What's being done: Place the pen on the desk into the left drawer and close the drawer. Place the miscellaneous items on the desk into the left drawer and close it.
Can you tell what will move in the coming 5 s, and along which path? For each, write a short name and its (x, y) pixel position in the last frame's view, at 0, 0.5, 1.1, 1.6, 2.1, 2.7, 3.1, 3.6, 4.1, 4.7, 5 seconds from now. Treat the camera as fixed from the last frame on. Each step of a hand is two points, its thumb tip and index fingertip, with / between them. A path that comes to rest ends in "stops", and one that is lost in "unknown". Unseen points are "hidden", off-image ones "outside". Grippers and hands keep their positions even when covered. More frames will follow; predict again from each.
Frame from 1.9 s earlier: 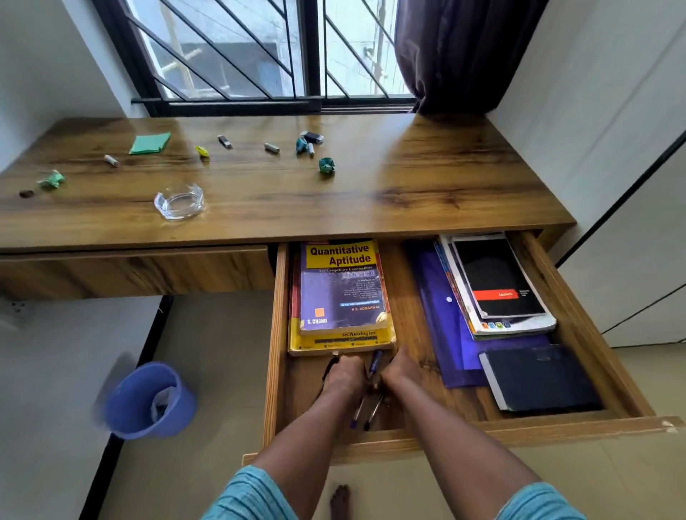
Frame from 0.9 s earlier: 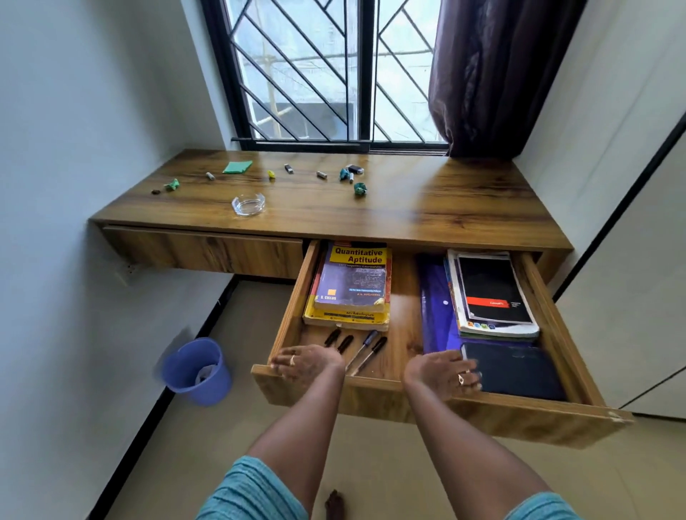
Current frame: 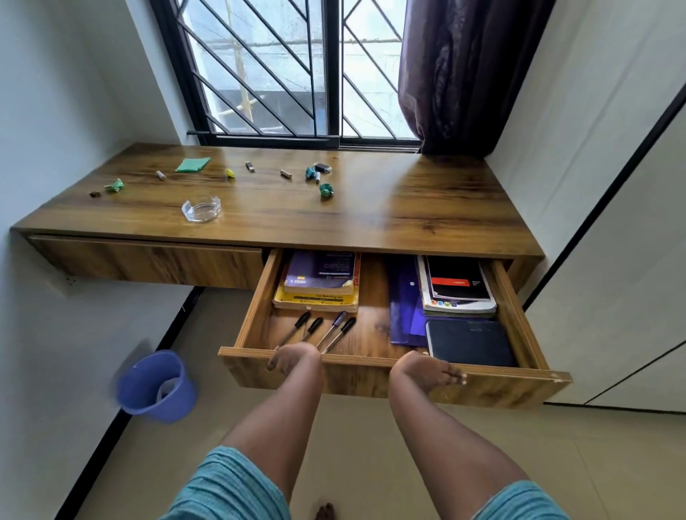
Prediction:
wooden drawer with books and pens: (391, 327) (388, 302) (388, 285) (383, 286) (371, 292) stops
white battery: (286, 174) (286, 174) (286, 174) (286, 174) (286, 174) (286, 174) (289, 176) hidden hidden hidden (196, 213)
white battery: (317, 177) (317, 177) (317, 177) (317, 177) (317, 177) (317, 177) (292, 179) (255, 182) (212, 185) (206, 203) (203, 212)
left hand: (283, 360)/(267, 366) (312, 283)/(301, 299) (330, 229)/(317, 248) (322, 234)/(316, 248) (290, 200)/(285, 209) (271, 175)/(264, 179) (284, 165)/(278, 170) (260, 166)/(257, 170) (201, 196)/(196, 200) (186, 203)/(191, 207) (184, 193)/(185, 196)
right hand: (431, 367)/(467, 374) (426, 295)/(436, 303) (423, 234)/(421, 254) (425, 273)/(428, 270) (348, 185)/(352, 186) (318, 171)/(324, 173) (321, 171)/(325, 173) (309, 157)/(309, 159) (209, 192)/(208, 189) (203, 204)/(209, 202) (200, 204)/(203, 204)

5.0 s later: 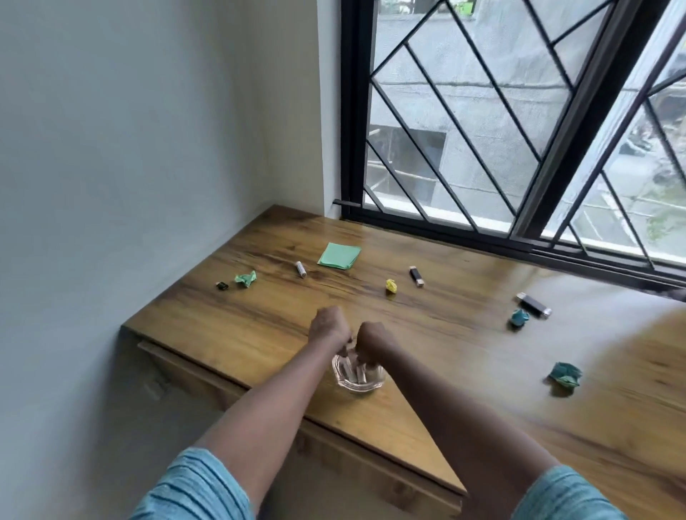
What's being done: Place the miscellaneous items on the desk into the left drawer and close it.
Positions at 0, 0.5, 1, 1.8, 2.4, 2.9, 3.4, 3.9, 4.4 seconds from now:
wide wooden drawer for small items: (311, 445) (311, 445) (311, 445) (311, 445) (311, 445) (311, 445) (311, 445) (292, 436) (264, 477)
white battery: (300, 268) (300, 268) (302, 266) (333, 312) (365, 359) (369, 368) stops
left hand: (340, 332)/(340, 332) (279, 274)/(284, 276) (292, 268)/(293, 269) (352, 352)/(360, 341) (308, 379)/(323, 364) (261, 419)/(271, 395) (241, 436)/(249, 445) (243, 412)/(266, 412) (149, 467)/(149, 484)
right hand: (361, 356)/(363, 351) (306, 277)/(315, 275) (298, 264)/(301, 263) (375, 343)/(369, 333) (377, 361)/(370, 349) (362, 440)/(358, 419) (327, 476)/(306, 489) (338, 452)/(343, 430) outside

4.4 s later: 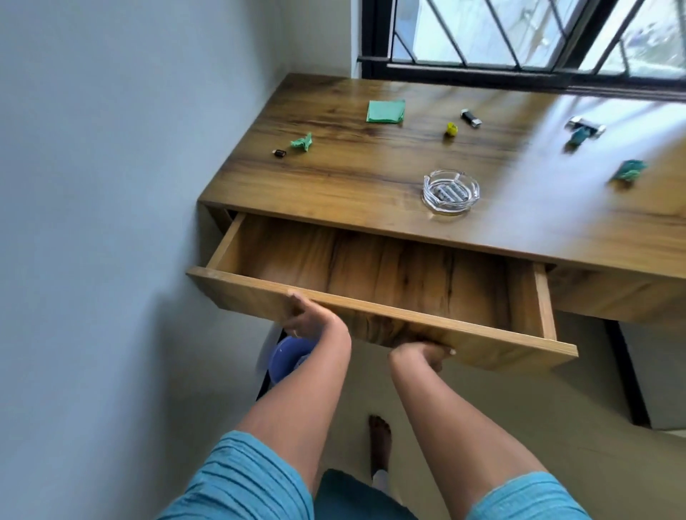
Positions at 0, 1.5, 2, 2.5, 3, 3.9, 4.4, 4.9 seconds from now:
wide wooden drawer for small items: (381, 295) (335, 340) stops
clear glass ashtray: (450, 192) (450, 192) (450, 192) (450, 192) (444, 193) (475, 410) (458, 472) (464, 486)
left hand: (294, 293)/(286, 315) (324, 495)/(318, 499) (367, 397)/(362, 399) (407, 210)/(404, 209) (423, 185)/(426, 179) (445, 395)/(450, 377) (431, 445)/(434, 429) (438, 432)/(434, 416)
right hand: (435, 342)/(425, 355) (365, 519)/(368, 496) (414, 403)/(425, 392) (435, 224)/(461, 187) (419, 191)/(457, 173) (444, 428)/(479, 362) (430, 491)/(461, 417) (463, 468)/(472, 421)

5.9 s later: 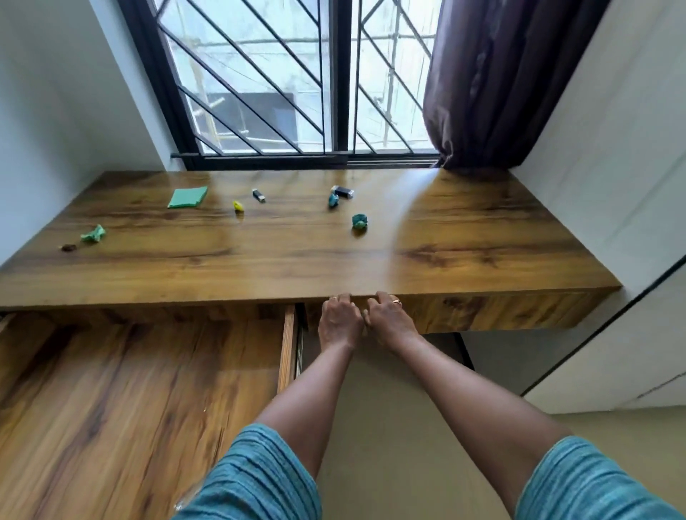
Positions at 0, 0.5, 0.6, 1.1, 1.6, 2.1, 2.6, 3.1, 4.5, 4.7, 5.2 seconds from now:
slim black USB drive: (258, 195) (258, 195) (258, 195) (263, 190) (267, 186) (282, 234) (225, 321) (114, 472) (132, 511) stops
wide black USB card reader: (342, 192) (342, 192) (342, 192) (337, 189) (343, 195) (351, 203) (281, 295) (152, 452) (135, 504) stops
left hand: (350, 301)/(346, 293) (320, 240)/(315, 237) (306, 230)/(301, 228) (262, 187)/(257, 192) (262, 186)/(261, 196) (291, 242)/(280, 243) (218, 333)/(216, 333) (99, 491)/(91, 487) outside/(10, 404) outside (14, 270)/(20, 262)
right hand: (369, 308)/(373, 305) (368, 221)/(365, 220) (364, 212)/(359, 211) (344, 188)/(332, 182) (350, 178)/(337, 176) (361, 224)/(341, 207) (276, 314)/(264, 293) (136, 468)/(148, 430) (105, 356)/(118, 353) (78, 305)/(88, 304) (51, 258)/(50, 257)

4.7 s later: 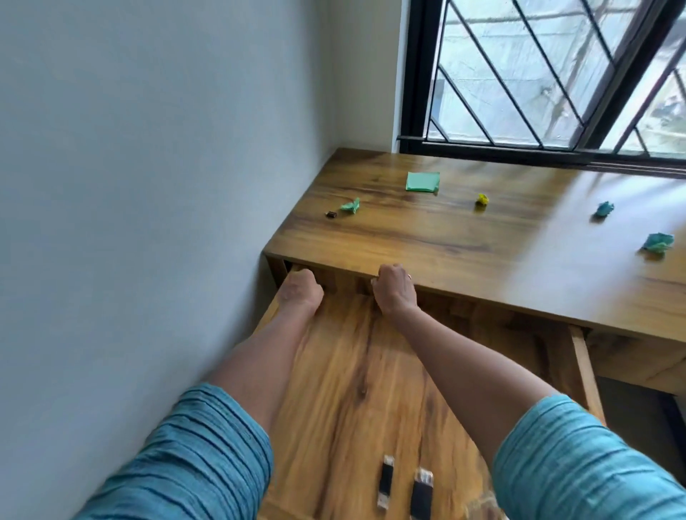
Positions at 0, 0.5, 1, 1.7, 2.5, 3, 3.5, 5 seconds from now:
tiny black adapter: (330, 214) (328, 215) (333, 285) (343, 448) (337, 477) stops
green sticky note pad: (422, 182) (422, 182) (422, 182) (422, 182) (422, 182) (422, 182) (422, 182) (374, 310)
left hand: (310, 283)/(309, 288) (305, 230)/(305, 223) (311, 239)/(311, 228) (318, 405)/(323, 397) (319, 419)/(321, 411) (361, 265)/(361, 257) (393, 201)/(394, 191) (362, 326)/(354, 313)
right hand: (381, 277)/(381, 277) (328, 223)/(322, 222) (331, 235)/(327, 237) (333, 450)/(338, 441) (342, 438)/(349, 425) (404, 265)/(408, 260) (417, 216)/(426, 191) (385, 328)/(386, 322)

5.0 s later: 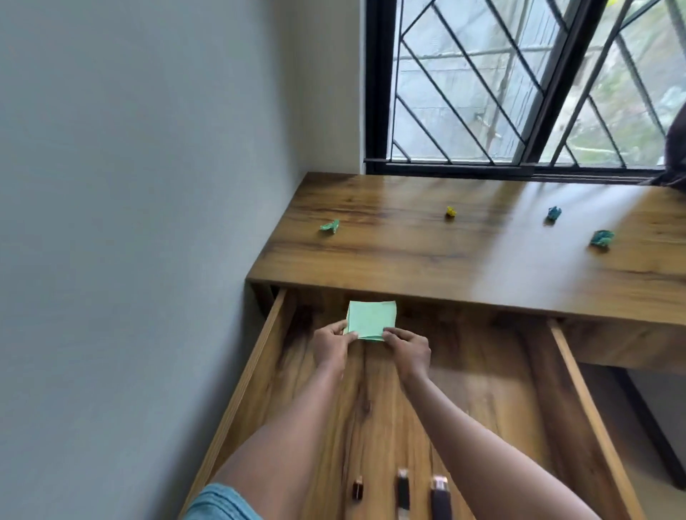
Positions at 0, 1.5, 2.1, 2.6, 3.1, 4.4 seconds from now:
wide wooden drawer for small items: (407, 413) (407, 413) (418, 389) (411, 358) (402, 344) (415, 316)
green sticky note pad: (371, 319) (292, 491) (292, 491) (292, 491) (292, 491) hidden
left hand: (360, 337)/(349, 326) outside outside/(346, 483) (353, 418)/(327, 410) (389, 317)/(383, 330) (423, 240)/(406, 233)
right hand: (384, 336)/(383, 330) (378, 489)/(373, 501) outside (447, 424)/(457, 433) (437, 350)/(448, 361) (487, 249)/(497, 261)

